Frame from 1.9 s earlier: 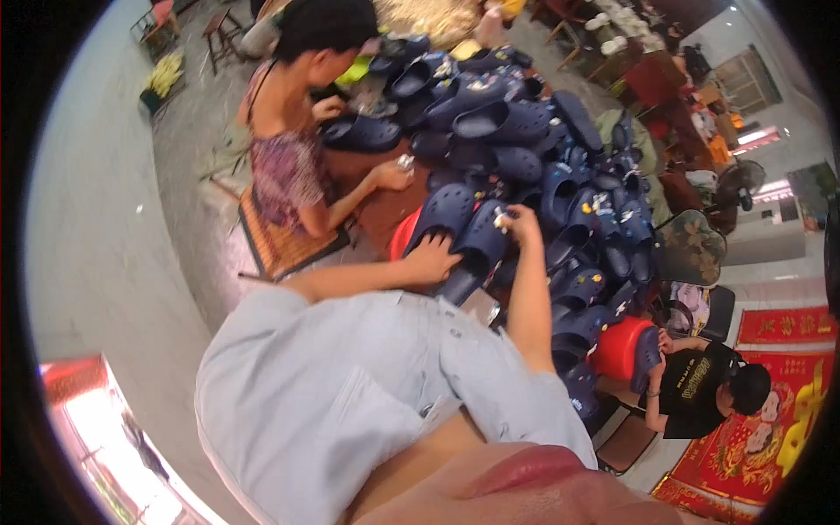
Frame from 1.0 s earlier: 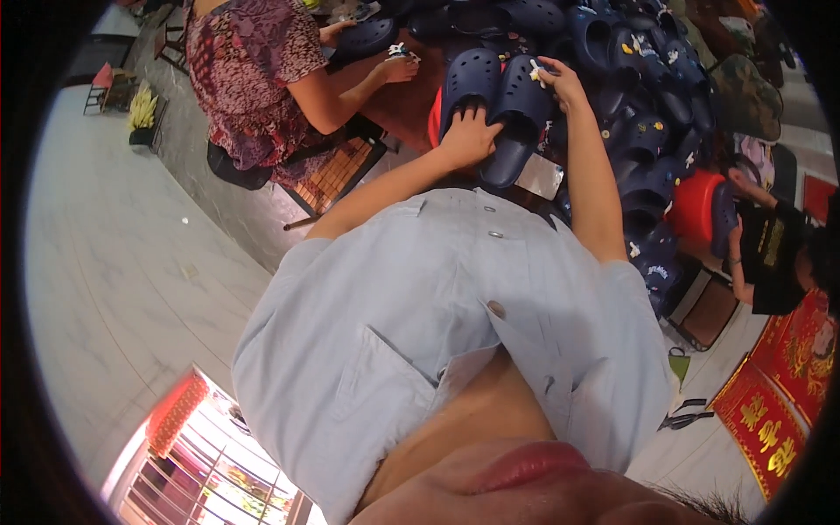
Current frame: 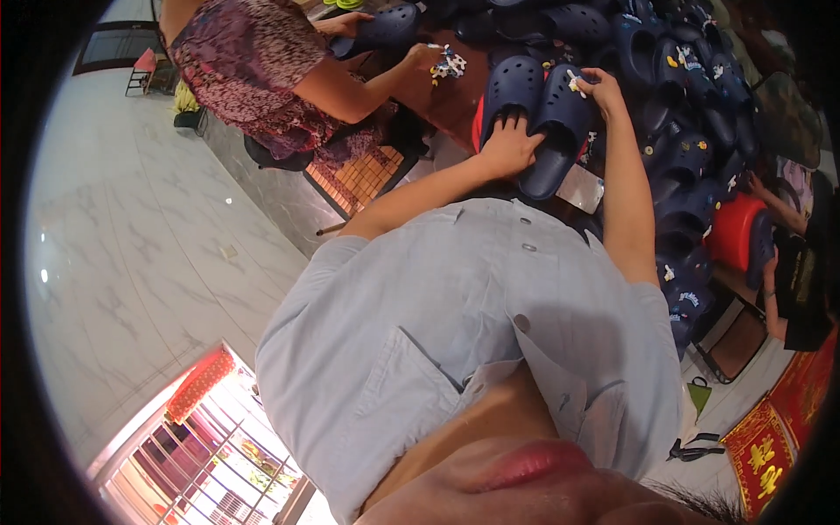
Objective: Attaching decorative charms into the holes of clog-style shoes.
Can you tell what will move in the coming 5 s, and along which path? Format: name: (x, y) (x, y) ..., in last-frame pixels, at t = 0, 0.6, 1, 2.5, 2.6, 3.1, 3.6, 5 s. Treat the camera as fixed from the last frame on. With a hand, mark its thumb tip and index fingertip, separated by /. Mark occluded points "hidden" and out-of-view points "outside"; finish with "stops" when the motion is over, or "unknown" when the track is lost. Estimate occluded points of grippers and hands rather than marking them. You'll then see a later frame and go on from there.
navy clog (right shoe): (555, 131) (563, 133) (567, 141) (574, 124) stops
handful of small charms: hidden hidden hidden (573, 132) (573, 132) (584, 139) (624, 144) hidden
left hand: (532, 157)/(546, 133) (529, 152)/(543, 131) (525, 154)/(540, 134) (510, 153)/(522, 132) (510, 151)/(523, 129) (517, 149)/(531, 129) (553, 135)/(560, 120) (560, 120)/(560, 127)
right hand: (575, 82)/(579, 71) (595, 104)/(596, 97) (580, 194)/(584, 186) (571, 145)/(577, 144) (568, 144)/(572, 143) (587, 134)/(586, 136) (625, 131)/(626, 125) (549, 148)/(552, 131)

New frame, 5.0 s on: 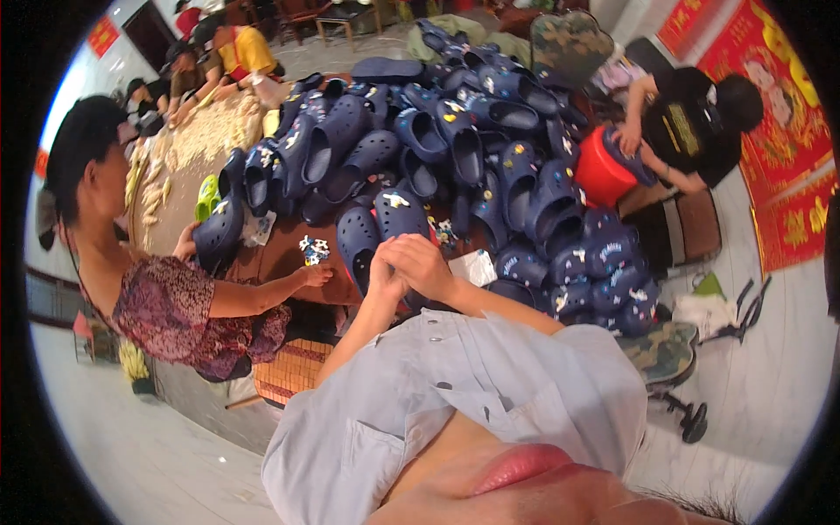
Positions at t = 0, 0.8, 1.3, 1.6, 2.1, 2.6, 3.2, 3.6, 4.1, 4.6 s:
handful of small charms: hidden (413, 262) (413, 265) (425, 263) (412, 267) (431, 261) (391, 295) (406, 276) stops
left hand: (398, 239)/(400, 244) (396, 239)/(414, 242) (406, 244)/(415, 251) (420, 238)/(427, 252) (410, 247)/(415, 255) (430, 241)/(437, 240) (384, 275)/(388, 271) (402, 255)/(406, 251) (409, 252)/(416, 249) (409, 254)/(417, 253)
right hand: (397, 266)/(389, 253) (409, 250)/(412, 238) (438, 223)/(442, 204) (556, 150)/(569, 139) (588, 151)/(605, 144) (569, 121)/(572, 102) (518, 20)/(521, 3) (533, 27)/(532, 3) (485, 128)/(481, 115) (486, 233)/(481, 225)

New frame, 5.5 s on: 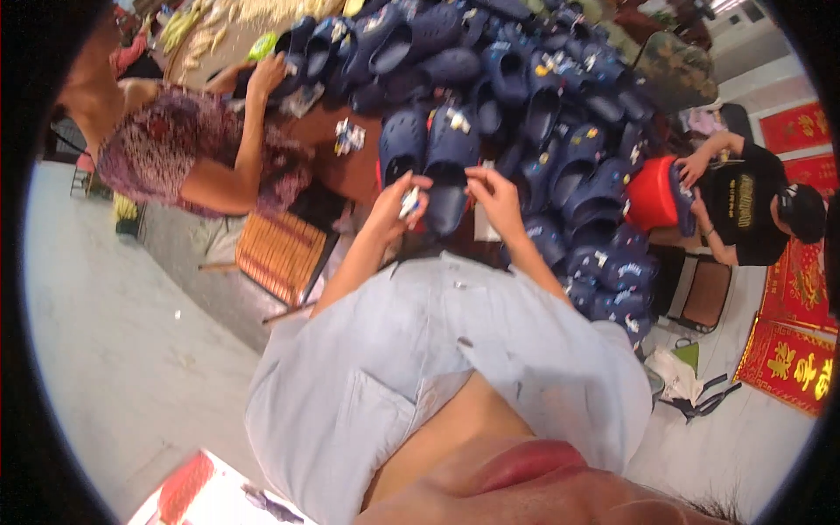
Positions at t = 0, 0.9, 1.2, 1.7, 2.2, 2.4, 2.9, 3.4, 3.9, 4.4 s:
white cartoon charm: hidden (434, 171) (424, 116) (402, 119) stops
handful of small charms: (411, 202) (423, 202) (407, 195) (414, 199) (414, 196) (412, 201) (407, 200) (414, 175) (436, 192) (436, 202)
small round blue charm: hidden hidden hidden hidden hidden hidden hidden (401, 175) (427, 193) (437, 202)
left hand: (408, 175)/(428, 186) (428, 170)/(443, 180) (411, 169)/(421, 163) (425, 172)/(424, 174) (424, 174)/(424, 176) (420, 178)/(421, 178) (419, 178)/(423, 171) (401, 148)/(428, 145) (429, 167)/(454, 168) (420, 166)/(462, 177)
right hand: (471, 186)/(468, 177) (446, 175)/(448, 170) (434, 115)/(432, 109) (406, 120)/(401, 111) (412, 123)/(403, 111) (412, 128)/(400, 117) (410, 121)/(409, 107) (443, 184)/(446, 173) (446, 205)/(450, 190) (441, 209)/(441, 196)

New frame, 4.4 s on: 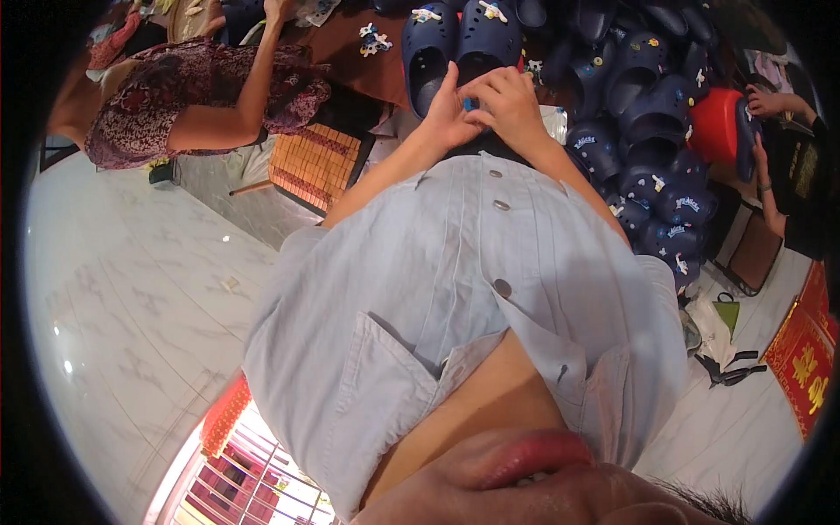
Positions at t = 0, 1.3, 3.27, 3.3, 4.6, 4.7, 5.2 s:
handful of small charms: (470, 104) (490, 86) (481, 89) (480, 90) (439, 123) (440, 125) hidden
small round blue charm: (469, 104) (507, 42) hidden hidden (500, 45) stops
left hand: (448, 65)/(499, 76) (498, 69)/(503, 74) (485, 74)/(491, 77) (485, 75)/(491, 78) (415, 73)/(469, 87) (419, 73)/(473, 89) (447, 99)/(451, 92)
right hand: (473, 112)/(472, 98) (513, 43)/(515, 40) (495, 56)/(500, 56) (495, 56)/(500, 56) (442, 107)/(436, 95) (443, 111)/(437, 98) (456, 94)/(459, 92)

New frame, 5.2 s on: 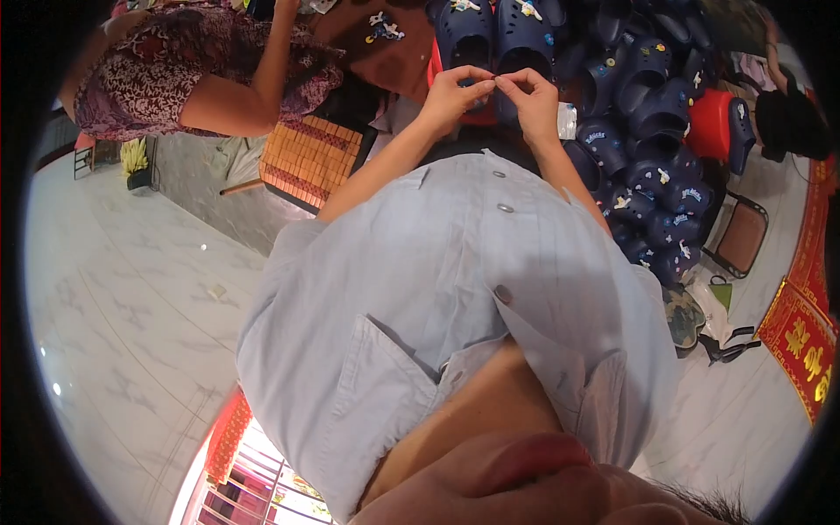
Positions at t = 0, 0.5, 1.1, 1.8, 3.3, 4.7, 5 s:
handful of small charms: hidden hidden hidden hidden (414, 75) (499, 71) (490, 89)
small red charm: (495, 80) (439, 42) (447, 28) stops
left hand: (493, 84)/(495, 79) (442, 47)/(441, 45) (452, 31)/(448, 27) (447, 41)/(447, 36) (411, 45)/(419, 51) (476, 45)/(508, 50) (480, 51)/(516, 59)
right hand: (502, 80)/(503, 79) (489, 74)/(489, 59) (490, 74)/(489, 53) (484, 78)/(481, 58) (495, 93)/(486, 66) (512, 80)/(515, 63) (510, 84)/(506, 66)

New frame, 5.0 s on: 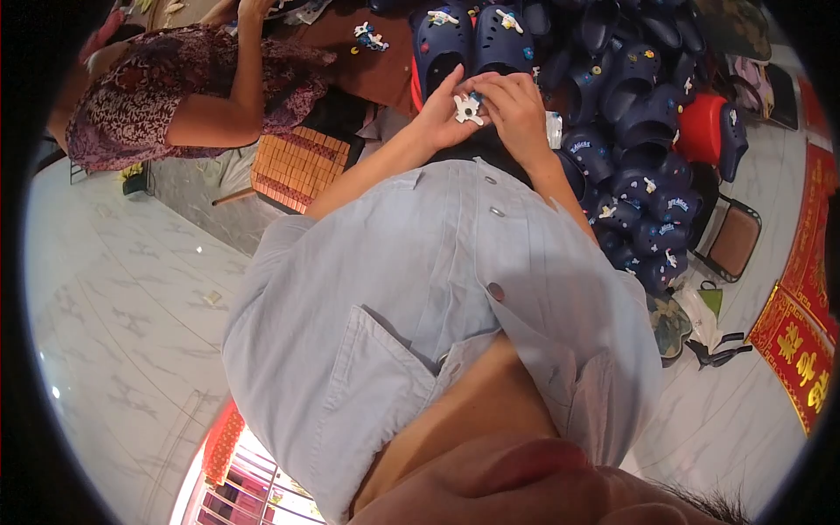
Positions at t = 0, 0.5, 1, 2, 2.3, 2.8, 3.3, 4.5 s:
handful of small charms: (467, 109) (469, 112) (492, 107) (497, 101) (490, 112) (476, 132) stops
small blue charm: (475, 97) (488, 79) (496, 34) (490, 33) (493, 40) stops
left hand: (457, 69)/(494, 76) (470, 73)/(497, 84) (510, 83)/(508, 73) (511, 77)/(518, 84) (514, 105)/(526, 103) (504, 121)/(519, 121) (510, 123)/(524, 125) (503, 116)/(517, 119)
right hand: (486, 106)/(481, 88) (496, 85)/(492, 75) (495, 34)/(498, 29) (493, 33)/(498, 30) (544, 217)/(518, 200) (512, 316)/(474, 329) (516, 350)/(493, 346) (509, 346)/(489, 372)

